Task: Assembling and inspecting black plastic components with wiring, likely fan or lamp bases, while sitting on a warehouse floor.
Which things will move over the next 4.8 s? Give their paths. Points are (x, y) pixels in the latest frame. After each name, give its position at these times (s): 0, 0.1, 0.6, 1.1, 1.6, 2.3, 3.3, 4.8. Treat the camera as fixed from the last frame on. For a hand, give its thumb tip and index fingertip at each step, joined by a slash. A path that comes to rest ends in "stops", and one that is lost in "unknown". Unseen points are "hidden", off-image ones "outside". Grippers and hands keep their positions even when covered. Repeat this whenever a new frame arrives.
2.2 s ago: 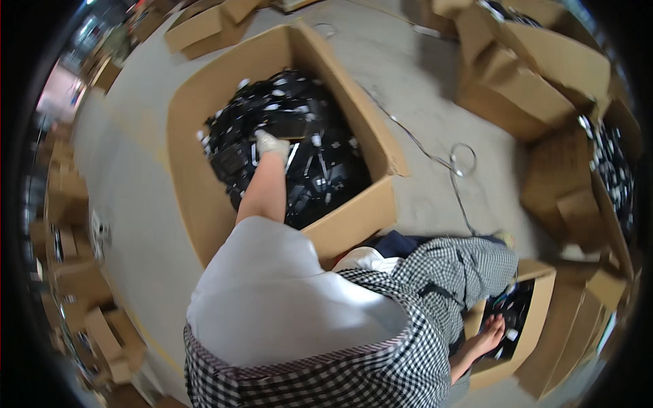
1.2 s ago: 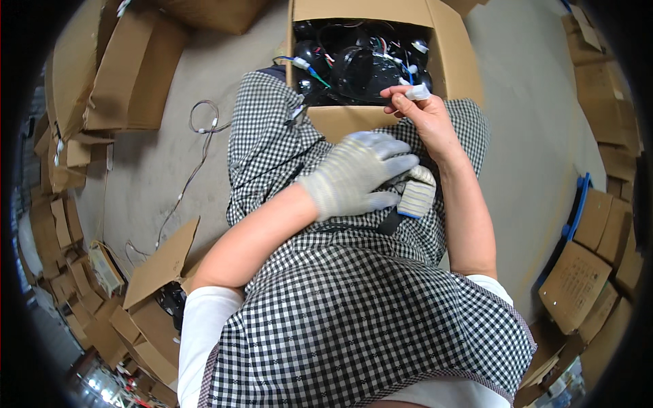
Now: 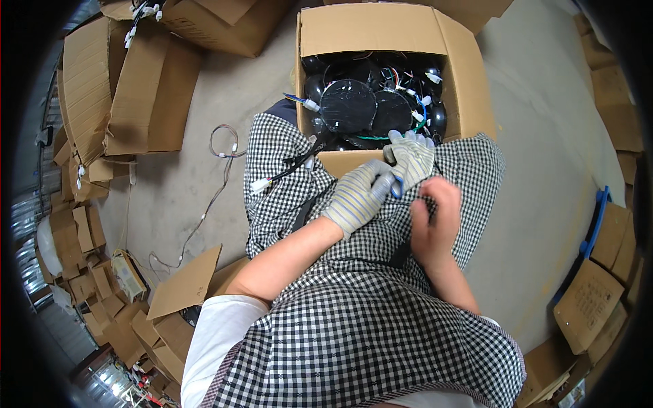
green and blue test cable with white connectors: (372, 138) (372, 138) (372, 138) (372, 138) (372, 138) (397, 142) (370, 147) (381, 173)
bunch of round black gauges with wires: (348, 105) (348, 105) (348, 105) (348, 105) (348, 105) (348, 105) (340, 102) (343, 47)
left hand: (391, 178)/(391, 177) (397, 186)/(400, 181) (403, 200)/(400, 199) (407, 224)/(406, 218) (411, 243)/(406, 241) (280, 193)/(274, 176) (346, 187)/(354, 170) (320, 21)/(290, 7)
right hand: (415, 201)/(426, 185) (386, 215)/(394, 196) (425, 182)/(415, 143) (385, 116)/(355, 101) (370, 115)/(348, 107) (421, 112)/(423, 101) (369, 174)/(366, 168) (403, 160)/(401, 161)

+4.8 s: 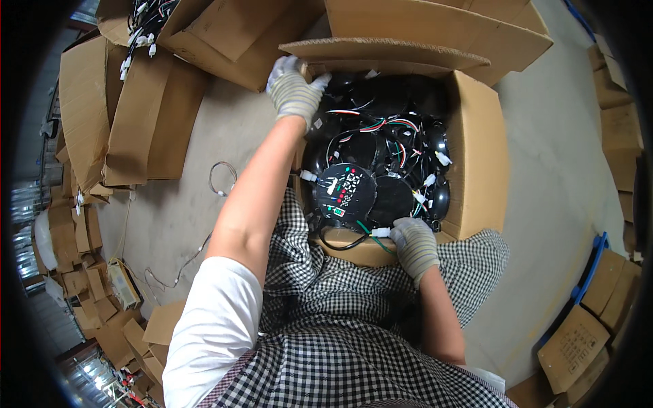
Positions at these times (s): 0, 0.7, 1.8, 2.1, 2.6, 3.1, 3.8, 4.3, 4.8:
green and blue test cable with white connectors: (375, 240) (374, 250) (381, 234) (355, 224) (371, 241) (402, 176) (382, 225) (400, 231) (430, 285)
open cardboard box of round black gauges: (386, 153) (376, 139) (391, 144) stops
bunch of round black gauges with wires: (346, 192) (346, 192) (346, 192) (320, 211) (336, 198) (361, 174) (340, 205) hidden hidden
left hand: (327, 77)/(296, 57) (303, 14)/(303, 30) (364, 162)/(369, 145) (364, 260)/(374, 231) (348, 264)/(355, 252) (339, 262)/(362, 271) (372, 143)/(375, 137) (435, 182)/(435, 164) (441, 261)/(450, 233)
right hand: (397, 235)/(395, 234) (389, 244)/(391, 240) (397, 216)/(397, 216) (377, 256)/(375, 260) (399, 271)/(396, 268) (426, 115)/(418, 115) (402, 233)/(400, 216) (379, 266)/(380, 261) (491, 280)/(464, 273)

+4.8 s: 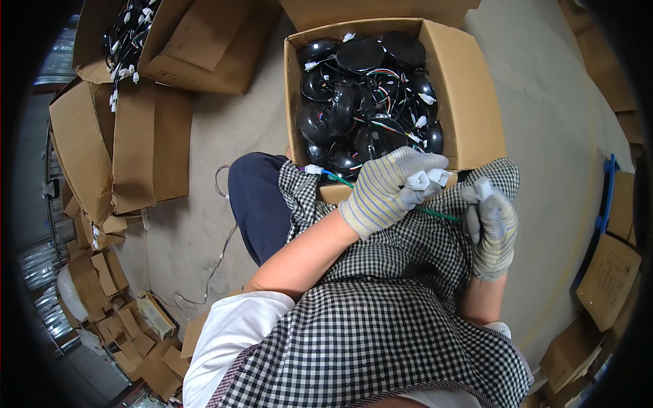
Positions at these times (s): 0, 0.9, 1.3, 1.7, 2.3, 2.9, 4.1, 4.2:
green and blue test cable with white connectors: (434, 213) (367, 217) (341, 204) (336, 201) (395, 179) (362, 179) (372, 180) (370, 179)
bunch of round black gauges with wires: hidden (382, 148) (367, 155) (368, 156) (351, 136) (331, 143) (252, 155) (230, 151)
left hand: (438, 189)/(438, 161) (456, 237)/(454, 230) (405, 236)/(406, 234) (329, 242)/(332, 229) (187, 197)/(202, 172) (319, 173)/(329, 171) (85, 295)/(89, 281) (92, 293)/(93, 259)
right hand: (490, 194)/(465, 197) (469, 219)/(463, 237) (420, 226)/(415, 244) (330, 236)/(334, 241) (418, 109)/(419, 119) (388, 162)/(383, 155) (391, 138)/(390, 138) (384, 139)/(381, 143)

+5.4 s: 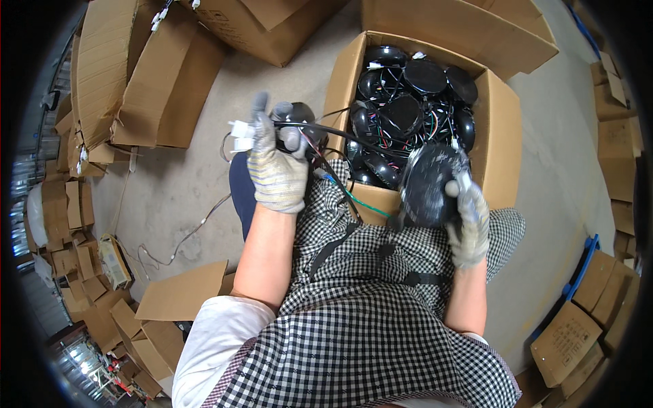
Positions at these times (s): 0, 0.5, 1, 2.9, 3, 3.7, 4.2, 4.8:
green and blue test cable with white connectors: (373, 209) (381, 220) (386, 230) (379, 248) (381, 236) (386, 230) (397, 241) (398, 206)
bunch of round black gauges with wires: (298, 126) (306, 128) (306, 134) (310, 136) (311, 134) (315, 136) (318, 139) (316, 141)
left hand: (262, 117)/(272, 98) (342, 162)/(347, 123) (357, 201)/(371, 195) (345, 230)/(358, 227) (339, 223)/(352, 217) (368, 193)/(380, 171) (373, 204)/(387, 194) (367, 205)/(357, 205)
right hand: (471, 192)/(451, 182) (402, 154)/(397, 157) (390, 181)/(383, 196) (393, 223)/(390, 218) (408, 208)/(403, 208) (410, 199)/(409, 192) (439, 229)/(416, 234) (391, 220)/(394, 212)

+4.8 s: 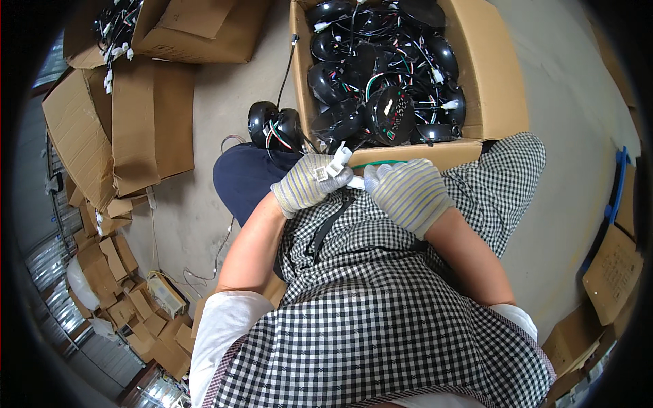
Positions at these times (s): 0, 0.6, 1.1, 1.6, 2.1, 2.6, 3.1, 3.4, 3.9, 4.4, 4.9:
green and blue test cable with white connectors: (383, 163) (397, 165) (396, 170) (349, 201) (357, 206) (361, 202) (359, 202) (395, 198) (398, 219) (392, 220) (355, 232)
bunch of round black gauges with wires: (276, 126) (276, 124) (302, 130) (303, 132) (305, 135) (314, 132) (315, 130) (311, 132) (314, 129) (321, 139) (300, 135)
left hand: (349, 172)/(342, 175) (326, 157)/(326, 141) (210, 167)/(211, 141) (325, 192)/(331, 160) (350, 183)/(357, 169) (344, 178)/(348, 169) (348, 176)/(351, 161) (342, 189)/(344, 180) (347, 209)/(345, 204) (355, 212)/(354, 205) (191, 92)/(208, 91)
right hand: (379, 182)/(381, 172) (440, 108)/(444, 106) (437, 123)/(424, 123) (400, 202)/(388, 177) (404, 187)/(404, 191) (390, 193)/(390, 176) (383, 194)/(386, 183) (399, 146)/(391, 134) (396, 127)/(396, 93) (387, 189)/(380, 173) (423, 275)/(406, 270)

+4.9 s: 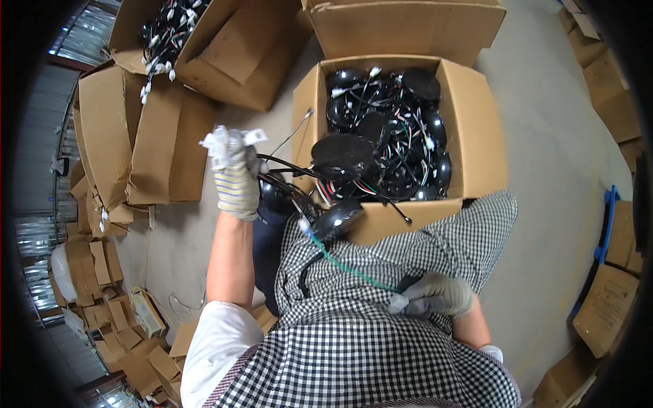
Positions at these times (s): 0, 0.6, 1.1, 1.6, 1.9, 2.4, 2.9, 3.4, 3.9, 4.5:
green and blue test cable with white connectors: (352, 270) (352, 252) (377, 244) (383, 234) (375, 227) (375, 235) (421, 235) (395, 267) (357, 238) (362, 250)
bunch of round black gauges with wires: (316, 186) (195, 135) outside outside hidden hidden hidden hidden hidden hidden
round black gauge with wires: hidden hidden hidden hidden hidden hidden (343, 153) (337, 165) (353, 179) (395, 179)
left hand: (234, 131)/(246, 133) (88, 77)/(98, 80) unknown
right hand: (408, 309)/(393, 305) (418, 256)/(397, 262) (407, 226)/(390, 234) (400, 226)/(385, 237) (396, 229)/(384, 238) (398, 232)/(384, 240) (464, 210)/(445, 211) (418, 250)/(415, 266) (474, 260)/(455, 255) (467, 255)/(447, 256)

